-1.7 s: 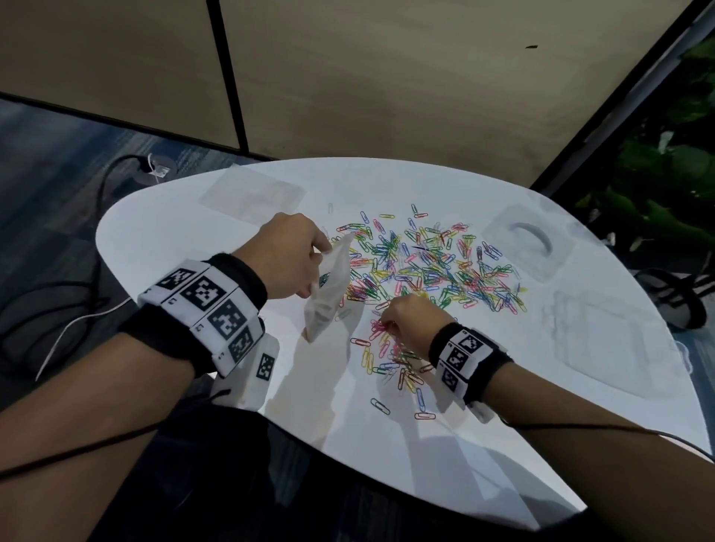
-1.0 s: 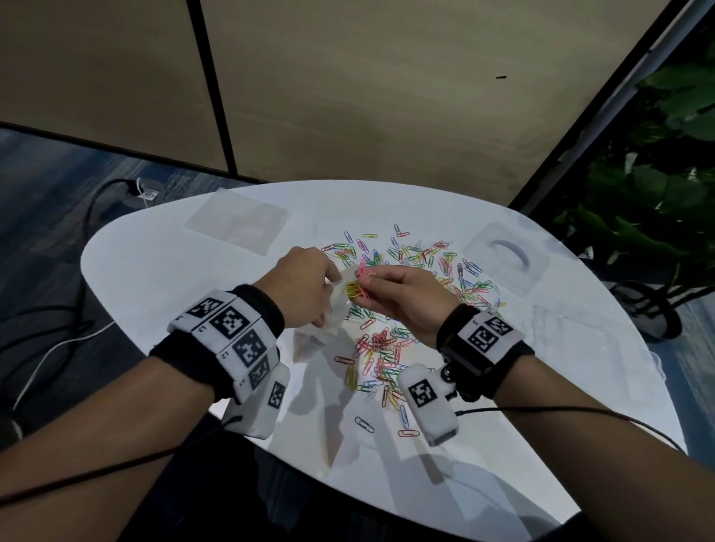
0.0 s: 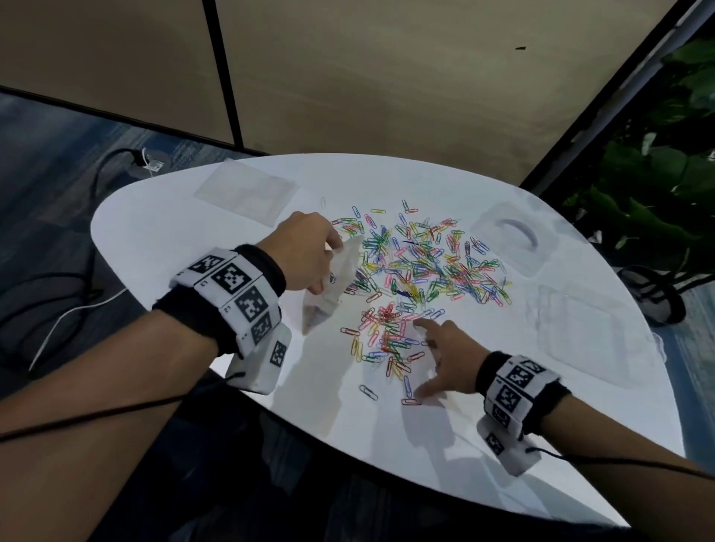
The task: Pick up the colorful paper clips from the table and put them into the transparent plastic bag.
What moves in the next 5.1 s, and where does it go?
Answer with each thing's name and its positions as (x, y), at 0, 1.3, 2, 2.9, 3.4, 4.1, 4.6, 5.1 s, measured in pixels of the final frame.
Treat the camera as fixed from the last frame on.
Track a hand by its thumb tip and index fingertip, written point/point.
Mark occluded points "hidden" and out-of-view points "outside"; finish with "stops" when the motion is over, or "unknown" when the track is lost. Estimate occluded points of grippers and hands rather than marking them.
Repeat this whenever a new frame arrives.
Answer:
transparent plastic bag: (332, 285) (330, 302) (327, 286) (327, 285) (330, 307) (323, 287) (331, 288) (339, 290)
left hand: (326, 246)/(338, 244) (334, 256)/(352, 261) (315, 254)/(331, 248) (318, 254)/(332, 249) (338, 262)/(348, 268) (306, 255)/(322, 252) (320, 263)/(332, 250) (333, 261)/(345, 253)
right hand: (414, 399)/(414, 323) (360, 276)/(350, 262) (371, 378)/(362, 387) (393, 290)/(391, 284) (359, 265)/(359, 259) (394, 345)/(422, 291) (407, 295)/(396, 295) (402, 253)/(397, 252)

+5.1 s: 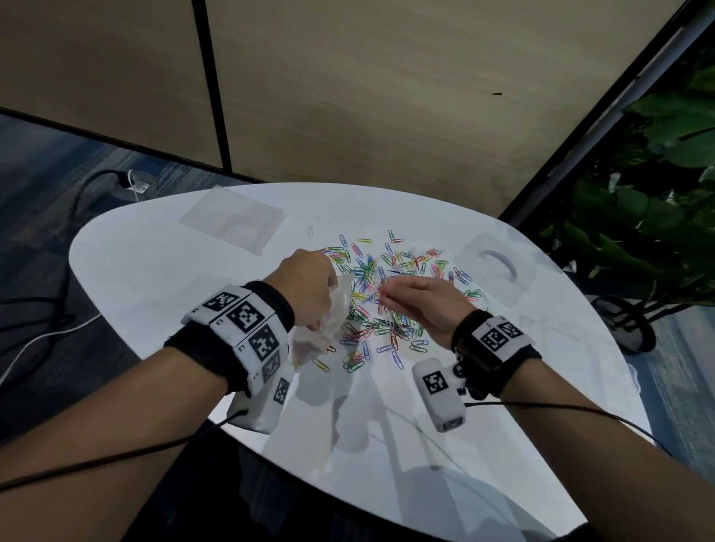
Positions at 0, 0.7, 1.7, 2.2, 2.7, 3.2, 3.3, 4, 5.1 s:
transparent plastic bag: (325, 323) (322, 316) (306, 314) (316, 332) (311, 309) (260, 305) (255, 301) (266, 308) (221, 294)
left hand: (320, 295)/(332, 286) (312, 280)/(326, 277) (289, 278)/(312, 277) (315, 283)/(331, 287) (296, 277)/(316, 273) (237, 268)/(259, 269) (228, 269)/(254, 270) (249, 278)/(273, 273) (194, 272)/(221, 262)
right hand: (388, 287)/(383, 285) (378, 293)/(370, 277) (403, 321)/(397, 321) (346, 297)/(342, 296) (371, 279)/(360, 275) (339, 353)/(352, 301) (332, 340)/(338, 296) (337, 280)/(337, 274) (294, 319)/(286, 289)

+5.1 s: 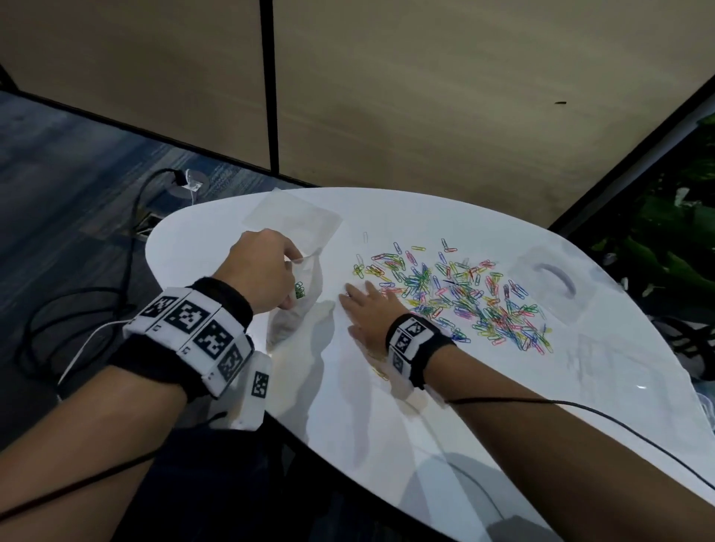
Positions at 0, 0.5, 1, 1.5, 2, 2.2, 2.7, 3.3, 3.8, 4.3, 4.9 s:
transparent plastic bag: (296, 297) (316, 300) (320, 314) (312, 314) (266, 295) (276, 297) (332, 304) (363, 319) (361, 309) (361, 313) (381, 317)
small bunch of colorful paper clips: hidden (389, 320) (340, 272) (313, 266) hidden hidden hidden hidden hidden hidden hidden
left hand: (273, 275)/(296, 266) (292, 281)/(316, 273) (313, 281)/(327, 268) (298, 271)/(318, 262) (238, 268)/(263, 257) (251, 270)/(279, 261) (317, 273)/(336, 274) (362, 285)/(375, 280) (356, 272)/(368, 268) (354, 275)/(365, 271) (377, 287)/(392, 282)
right hand: (352, 324)/(344, 294) (401, 318)/(394, 319) (348, 260)/(347, 258) (324, 278)/(317, 284) (316, 304)/(304, 284) (329, 337)/(316, 307) (417, 345)/(415, 346) (407, 278)/(402, 274) (417, 279)/(397, 279) (435, 387)/(415, 350) (455, 332)/(449, 330)

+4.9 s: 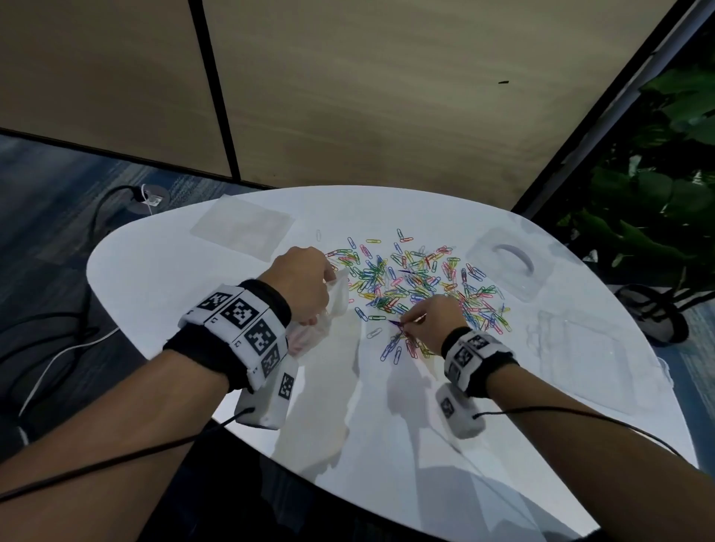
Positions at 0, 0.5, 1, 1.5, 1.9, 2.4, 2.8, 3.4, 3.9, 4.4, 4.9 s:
transparent plastic bag: (322, 314) (336, 328) (327, 316) (345, 312) (359, 305) (344, 318) (325, 319) (289, 309) (263, 290) (301, 302) (327, 310)
left hand: (313, 284)/(332, 278) (334, 285)/(354, 289) (316, 272)/(332, 273) (337, 276)/(355, 281) (349, 279)/(374, 257) (354, 273)/(366, 284) (331, 269)/(345, 280) (282, 258)/(298, 256) (251, 251)/(268, 252) (294, 261)/(313, 266) (329, 268)/(343, 274)
right hand: (408, 321)/(403, 320) (373, 291)/(359, 281) (403, 370)/(426, 312) (382, 316)/(375, 302) (413, 311)/(413, 309) (367, 295)/(363, 286) (349, 294)/(336, 285) (300, 272)/(301, 272) (315, 355)/(303, 321) (395, 348)/(378, 328) (419, 319)/(416, 319)

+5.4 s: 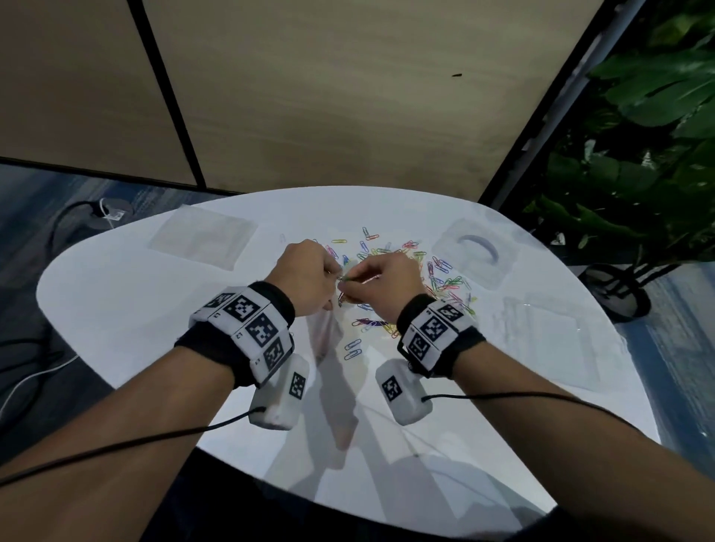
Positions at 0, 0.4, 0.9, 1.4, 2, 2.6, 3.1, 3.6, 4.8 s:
transparent plastic bag: (325, 324) (338, 314) (343, 312) (344, 312) (340, 324) (322, 310) (330, 311) stops
left hand: (328, 274)/(342, 281) (335, 271)/(348, 272) (336, 269)/(352, 274) (339, 270)/(355, 275) (345, 276)/(358, 281) (311, 268)/(326, 270) (321, 269)/(338, 274) (330, 272)/(342, 276) (320, 272)/(338, 278)
right hand: (345, 285)/(348, 284) (417, 270)/(408, 265) (432, 312)/(428, 300) (446, 303)/(450, 301) (363, 302)/(354, 287) (449, 288)/(450, 270) (430, 286)/(422, 287) (422, 264)/(419, 262) (435, 330)/(421, 282)

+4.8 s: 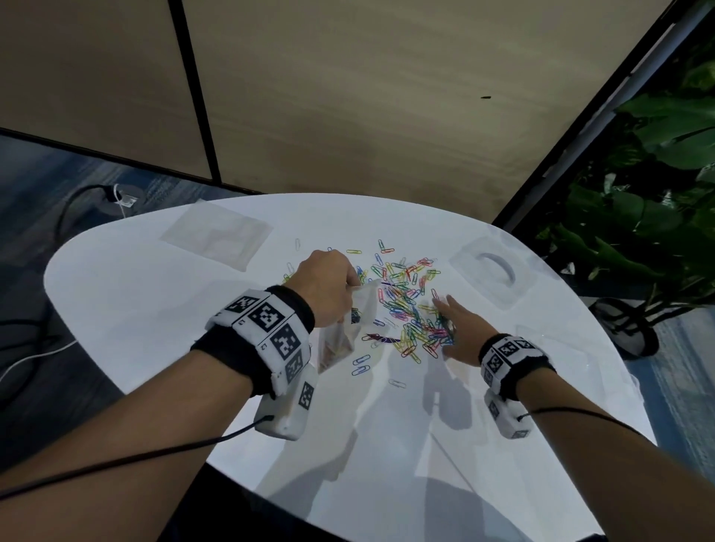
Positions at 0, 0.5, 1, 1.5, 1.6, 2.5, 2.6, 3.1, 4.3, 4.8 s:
small bunch of colorful paper clips: (440, 333) (429, 321) (362, 305) hidden hidden hidden hidden hidden hidden hidden
right hand: (445, 352)/(435, 301) (435, 321)/(433, 319) (371, 312)/(364, 296) (370, 319)/(362, 298) (370, 311)/(371, 297) (406, 329)/(403, 321) (415, 325)/(409, 327) (395, 293)/(388, 290) (392, 339)/(404, 297) (421, 320)/(418, 318)

